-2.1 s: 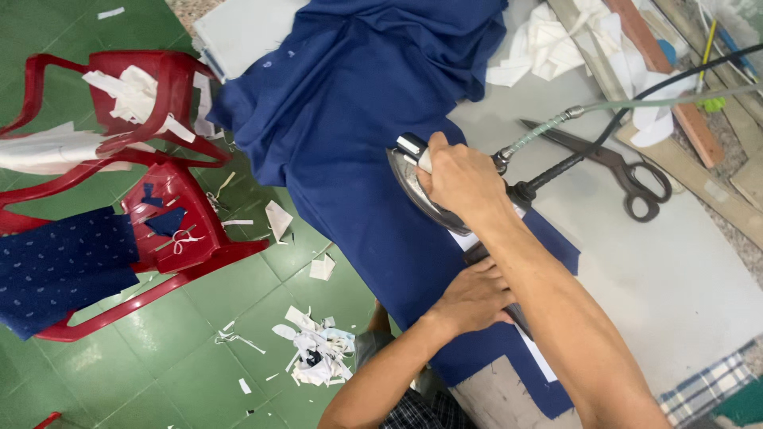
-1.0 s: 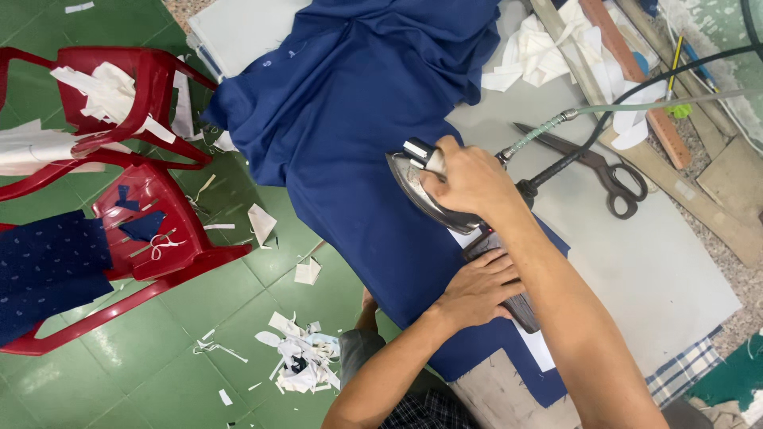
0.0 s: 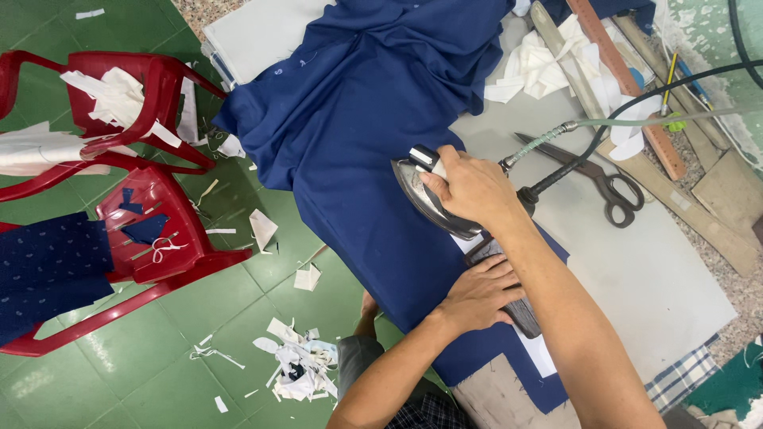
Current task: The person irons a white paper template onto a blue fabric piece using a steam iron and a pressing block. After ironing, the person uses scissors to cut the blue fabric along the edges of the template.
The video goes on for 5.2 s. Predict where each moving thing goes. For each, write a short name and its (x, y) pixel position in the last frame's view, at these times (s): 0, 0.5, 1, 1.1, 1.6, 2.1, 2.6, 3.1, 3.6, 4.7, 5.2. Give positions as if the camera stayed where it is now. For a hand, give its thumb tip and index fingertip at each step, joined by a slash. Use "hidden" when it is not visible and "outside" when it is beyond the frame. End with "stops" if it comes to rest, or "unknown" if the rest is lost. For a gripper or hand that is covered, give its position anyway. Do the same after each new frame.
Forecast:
steam iron: (453, 195) (451, 195) (457, 202) (459, 202) (452, 188) (451, 180) (461, 202) (457, 189) (455, 172) (546, 295) (533, 273)
black pressing block: (507, 287) (505, 287) (503, 289) (503, 289) (503, 291) (502, 289) (496, 286) (501, 291) (504, 286) (447, 198) (438, 167)
left hand: (515, 326)/(530, 292) (515, 324)/(528, 292) (513, 322)/(527, 290) (518, 319)/(518, 295) (516, 318)/(519, 294) (512, 319)/(523, 294) (518, 318)/(514, 297) (517, 318)/(520, 295) (522, 314)/(539, 286) (438, 226)/(476, 204) (440, 196)/(466, 166)
right hand: (422, 173)/(443, 159) (421, 173)/(442, 159) (428, 191)/(449, 172) (431, 188)/(451, 178) (430, 177)/(446, 169) (425, 167)/(442, 157) (438, 187)/(452, 177) (431, 172)/(448, 164) (428, 162)/(444, 154) (526, 290)/(539, 279) (515, 271)/(524, 253)

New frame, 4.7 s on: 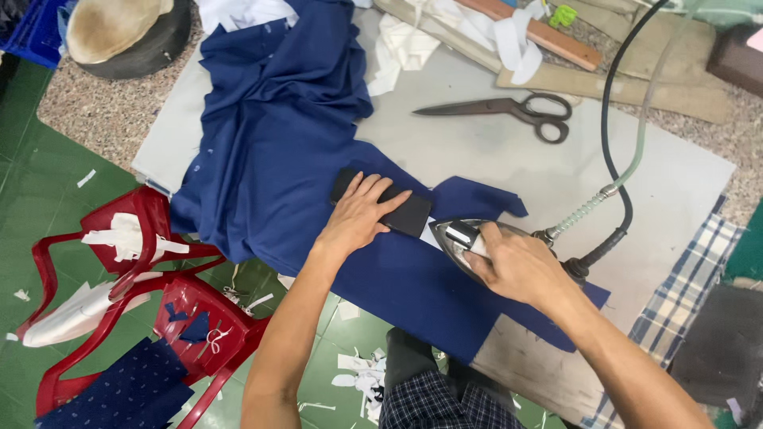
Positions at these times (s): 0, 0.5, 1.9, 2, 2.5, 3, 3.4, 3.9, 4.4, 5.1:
steam iron: (491, 253) (471, 238) (395, 212) (396, 211) (382, 197) (374, 210) (372, 188) (401, 216) (488, 258) (445, 229)
black pressing block: (381, 201) (362, 178) (320, 190) (320, 186) (313, 173) (318, 178) (315, 176) (325, 181) (374, 202) (342, 174)
left hand: (387, 230)/(408, 195) (378, 202)/(384, 166) (323, 194)/(308, 178) (323, 192)/(308, 175) (316, 180)/(302, 159) (322, 189)/(310, 165) (319, 187)/(308, 162) (339, 201)/(317, 165) (366, 230)/(402, 192) (338, 204)/(371, 160)
right hand: (467, 258)/(483, 239) (449, 245)/(459, 222) (361, 188)/(389, 187) (363, 188)/(390, 187) (374, 163)/(397, 173) (371, 190)/(390, 195) (372, 167)/(390, 172) (384, 198)/(397, 191) (460, 254)/(473, 242) (411, 227)/(438, 212)

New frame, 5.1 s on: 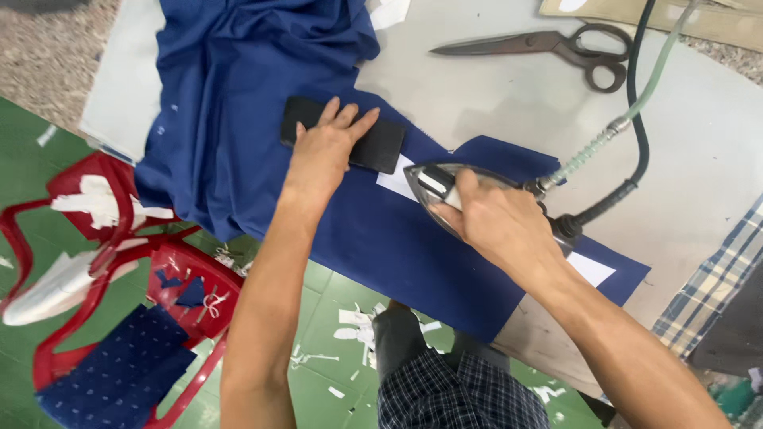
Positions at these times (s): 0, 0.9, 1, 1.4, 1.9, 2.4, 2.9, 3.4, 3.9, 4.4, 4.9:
steam iron: (477, 209) (507, 231) (508, 230) (506, 228) (434, 193) (487, 224) (498, 221) (495, 218) (606, 279) outside outside
black pressing block: (342, 135) (409, 218) (410, 218) (406, 212) (292, 156) (354, 177) (358, 208) (364, 163) (458, 201) (646, 291) (726, 260)
left hand: (338, 172)/(378, 117) (416, 222)/(401, 200) (416, 221)/(401, 199) (413, 215)/(399, 192) (303, 157)/(283, 140) (375, 199)/(353, 161) (376, 231)/(385, 191) (361, 200)/(396, 148) (450, 235)/(496, 193) (665, 320)/(663, 283) (540, 263)/(517, 227)
right hand: (436, 207)/(466, 186) (473, 224)/(498, 209) (473, 225)/(500, 210) (473, 228)/(500, 208) (396, 193)/(420, 168) (462, 224)/(481, 206) (473, 226)/(497, 210) (469, 225)/(490, 204) (581, 287)/(597, 269) outside (740, 360)/outside

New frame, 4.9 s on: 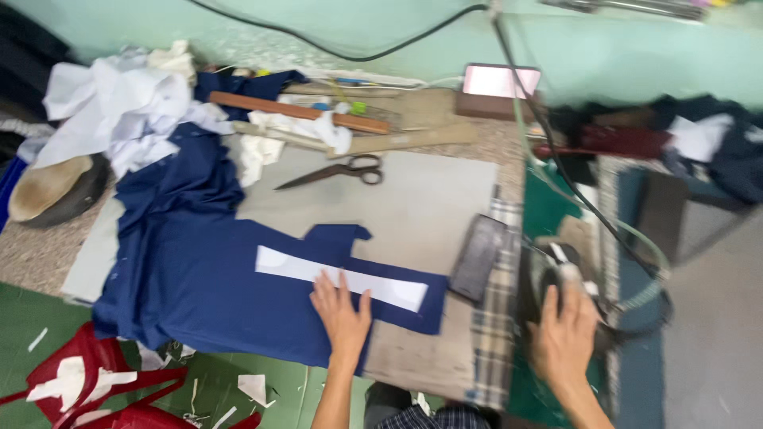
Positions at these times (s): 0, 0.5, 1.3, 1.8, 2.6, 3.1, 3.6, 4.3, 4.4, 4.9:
large tailor's scissors: (336, 170) (348, 172) (521, 348) (486, 344) (449, 328) (425, 321) (404, 317) (379, 314) (376, 313) (345, 301)
left hand: (367, 292)/(341, 270) (324, 280)/(296, 268) (434, 345)/(421, 337) (425, 340)/(426, 331) (428, 341)/(427, 332) (433, 338)/(422, 329) (361, 321)/(327, 314) stops
right hand: (532, 327)/(554, 289) (379, 177)/(374, 170) (563, 367)/(554, 356) (522, 362)/(525, 376) (482, 349)/(490, 354) (458, 335)/(461, 341) (436, 329)/(447, 337) (409, 328)/(425, 333) (407, 323)/(420, 330) (375, 313)/(391, 320)

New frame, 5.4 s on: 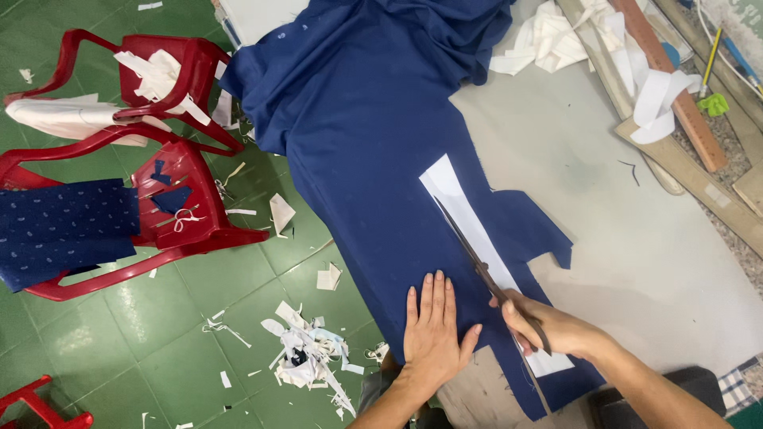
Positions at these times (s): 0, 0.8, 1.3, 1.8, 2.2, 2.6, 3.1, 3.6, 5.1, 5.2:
large tailor's scissors: (483, 272) (460, 235) (475, 218) (448, 227) (364, 257) (379, 181) (384, 171) (428, 170) (520, 390) (520, 392)
large blue fabric: (364, 113) (364, 113) (374, 77) (382, 49) stops
left hand: (479, 324)/(448, 280) (478, 323)/(447, 278) (349, 158)/(342, 159) (406, 123)/(425, 95) (404, 116)/(423, 90) (398, 106)/(412, 81) (396, 108)/(410, 82) (407, 126)/(419, 94) (481, 314)/(509, 283) (477, 302)/(506, 274)
right hand: (500, 302)/(486, 308) (463, 265)/(479, 282) (480, 240)/(462, 264) (417, 247)/(440, 256) (345, 283)/(324, 279) (355, 190)/(342, 196) (365, 180)/(340, 197) (399, 190)/(381, 200) (495, 404)/(461, 399) (494, 399)/(468, 395)

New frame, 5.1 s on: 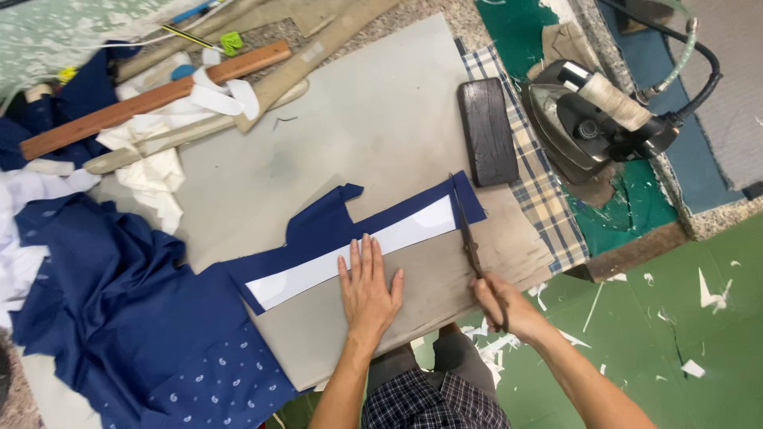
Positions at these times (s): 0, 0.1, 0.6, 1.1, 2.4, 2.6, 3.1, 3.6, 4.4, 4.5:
large tailor's scissors: (471, 248) (472, 249) (415, 224) (454, 196) (418, 215) (395, 215) (367, 246) (414, 199) (504, 295) (496, 299)
white template on blue fabric strip: (352, 256) (352, 256) (361, 244) (283, 250) (331, 258) (329, 251) (308, 338) (329, 237) (321, 229) (321, 229)
left hand: (402, 271)/(377, 241) (389, 275)/(367, 245) (263, 262)/(239, 260) (96, 267)/(97, 273) (267, 284)/(255, 273) (241, 255)/(224, 248) (234, 406)/(229, 397) (233, 223)/(215, 223) (448, 294)/(425, 289) (435, 290)/(423, 286)
right hand: (477, 278)/(475, 301) (473, 279)/(472, 294) (420, 274)/(428, 262) (469, 233)/(481, 237) (446, 249)/(446, 217) (420, 252)/(423, 212) (394, 282)/(390, 247) (431, 245)/(440, 215) (542, 309)/(534, 321) (521, 301)/(524, 336)

